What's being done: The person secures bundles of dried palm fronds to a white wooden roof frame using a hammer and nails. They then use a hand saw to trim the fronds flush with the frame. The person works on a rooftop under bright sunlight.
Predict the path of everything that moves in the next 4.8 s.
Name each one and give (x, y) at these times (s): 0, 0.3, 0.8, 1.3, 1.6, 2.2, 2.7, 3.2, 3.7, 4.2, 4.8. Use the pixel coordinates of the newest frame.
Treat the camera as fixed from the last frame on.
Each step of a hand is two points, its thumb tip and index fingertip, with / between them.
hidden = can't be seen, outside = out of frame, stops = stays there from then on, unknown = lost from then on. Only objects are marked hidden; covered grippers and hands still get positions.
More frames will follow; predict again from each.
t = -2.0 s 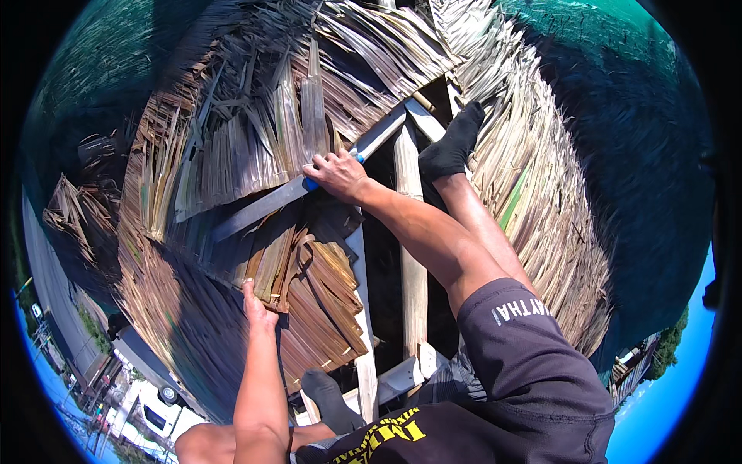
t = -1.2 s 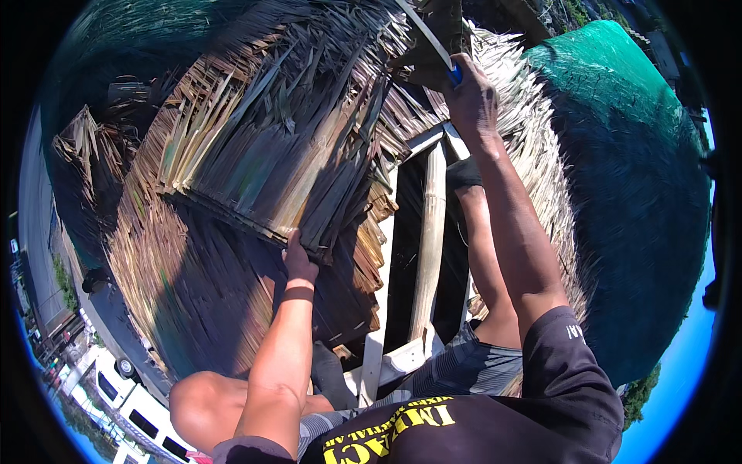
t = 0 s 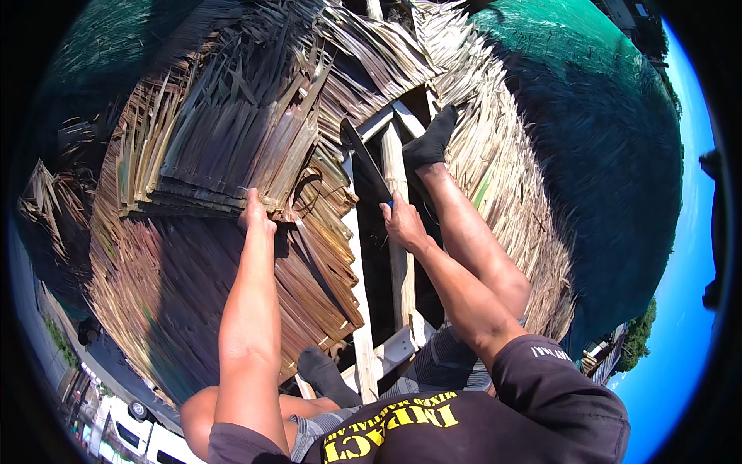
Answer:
machete with blue handle: (369, 166) (457, 64) (444, 45) (415, 90) (369, 177) (366, 59) (374, 81) (362, 127) (370, 125) (379, 93) (274, 32)
reddish-brown and gray palm thatch panel: (371, 70) (371, 70) (371, 70) (371, 70) (371, 70) (371, 70) (373, 56) (371, 66) (371, 66) (371, 66) (321, 20)
left hand: (253, 183)/(256, 194) (257, 190)/(260, 198) (262, 190)/(263, 200) (266, 194)/(265, 206) (265, 190)/(263, 199) (266, 198)/(265, 206) (268, 199)/(266, 208) (270, 195)/(271, 206) (270, 196)/(269, 213) (269, 197)/(269, 212) (265, 199)/(267, 206)
right hand: (381, 204)/(393, 201) (427, 133)/(432, 127) (418, 129)/(430, 116) (399, 141)/(410, 141) (384, 220)/(397, 221) (355, 105)/(362, 105) (377, 129)/(384, 119) (379, 183)/(391, 175) (387, 182)/(397, 176) (357, 125)/(360, 126) (349, 65)/(344, 47)

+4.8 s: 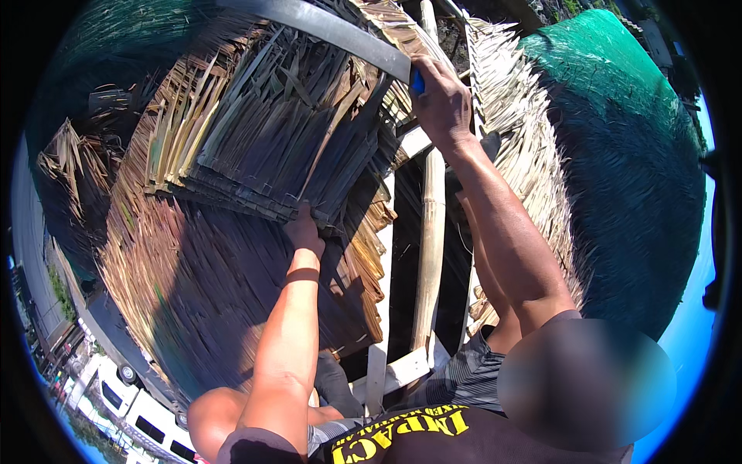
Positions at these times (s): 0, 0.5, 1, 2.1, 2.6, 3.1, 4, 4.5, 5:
machete with blue handle: (342, 35) (258, 178) (422, 137) (415, 166) (436, 82) (290, 72) (407, 134) (414, 147) (416, 138)
stack of dried palm thatch panels: (264, 145) (258, 142) (261, 131) (259, 130) (259, 132) (259, 135) (261, 130) stops
reddish-brown and gray palm thatch panel: (388, 29) (304, 132) (287, 123) (285, 124) (284, 130) (280, 129) hidden hidden hidden
pale greenish-tan palm thatch panel: hidden (411, 66) (411, 66) (411, 66) (411, 66) (352, 18) (288, 116) stops
left hand: (303, 201)/(303, 207) (293, 206)/(307, 200) (282, 172)/(294, 175) (289, 172)/(299, 177) (288, 177)/(295, 185) (298, 182)/(305, 188) (282, 165)/(290, 173) (285, 162)/(296, 171) (290, 165)/(298, 175)
right hand: (415, 84)/(414, 64) (317, 217)/(315, 203) (422, 193)/(430, 190) (424, 188)/(436, 192) (409, 103)/(414, 106) (369, 93)/(360, 80) (417, 170)/(427, 171) (419, 177)/(431, 178) (423, 170)/(434, 174)

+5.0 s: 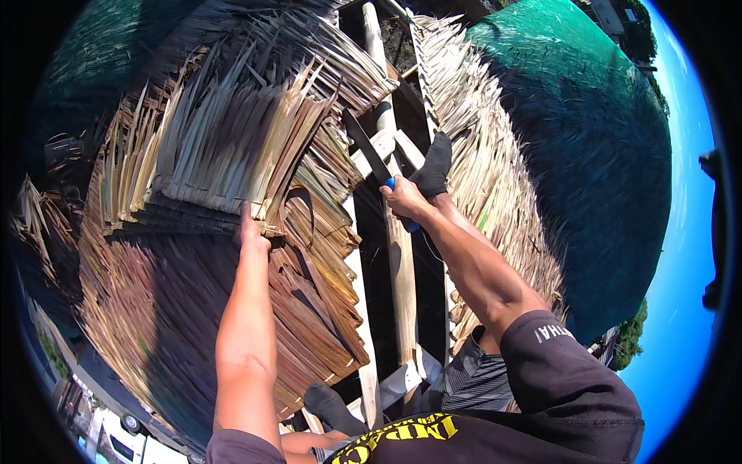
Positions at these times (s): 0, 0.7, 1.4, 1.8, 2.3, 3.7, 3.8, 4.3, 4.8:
machete with blue handle: (370, 154) (380, 30) (212, 195) (387, 87) (533, 8) (420, 61) (356, 133) (357, 128) (474, 60)
purplish-brown palm thatch panel: (342, 67) (363, 34) (252, 145) (238, 133) (235, 134) (235, 133) (234, 130) (234, 130) (236, 136)
left hand: (246, 199)/(256, 207) (248, 203)/(254, 211) (251, 218)/(267, 212) (236, 185)/(250, 187) (240, 188)/(253, 188) stops
right hand: (382, 187)/(393, 188) (373, 62)/(380, 53) (261, 225)/(261, 211) (385, 148)/(394, 136) (474, 46)/(469, 48) (388, 139)/(402, 131) (367, 171)/(381, 168) (379, 169)/(391, 156) (403, 126)/(414, 124)

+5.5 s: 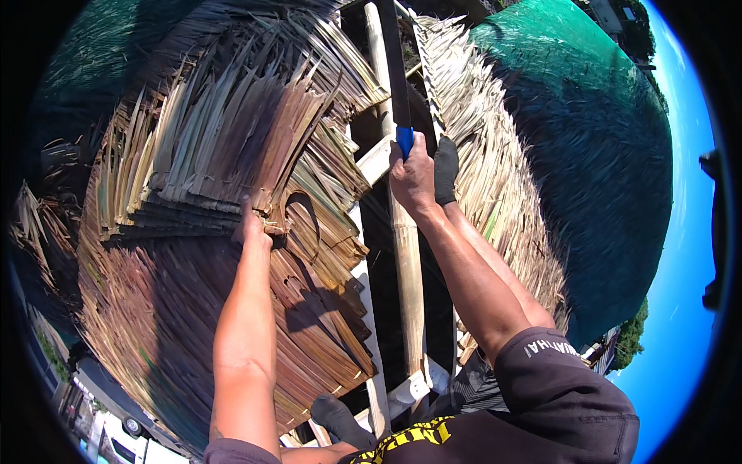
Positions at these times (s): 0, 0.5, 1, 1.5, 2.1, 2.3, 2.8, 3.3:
machete with blue handle: (394, 67) (407, 58) (373, 100) (368, 129) (384, 93) (429, 64) (374, 116) (440, 106)
stack of dried palm thatch panels: (206, 162) (209, 164) (208, 165) (207, 165) (210, 163) (210, 165) (207, 169) (192, 177)
purplish-brown palm thatch panel: (234, 142) (239, 142) (238, 144) (238, 145) (237, 143) (237, 145) (236, 152) (224, 165)
left hand: (244, 194)/(258, 196) (242, 194)/(256, 198) (240, 196)/(253, 201) (240, 197)/(253, 201) (242, 196)/(257, 202) (241, 198)/(253, 204) (230, 212)/(240, 223) (203, 231)/(210, 240)
right hand: (395, 146)/(406, 137) (413, 113)/(422, 118) (387, 148)/(401, 148) (374, 171)/(382, 177) (389, 154)/(401, 150) (395, 127)/(413, 120) (399, 150)/(405, 145) (468, 152)/(475, 153)

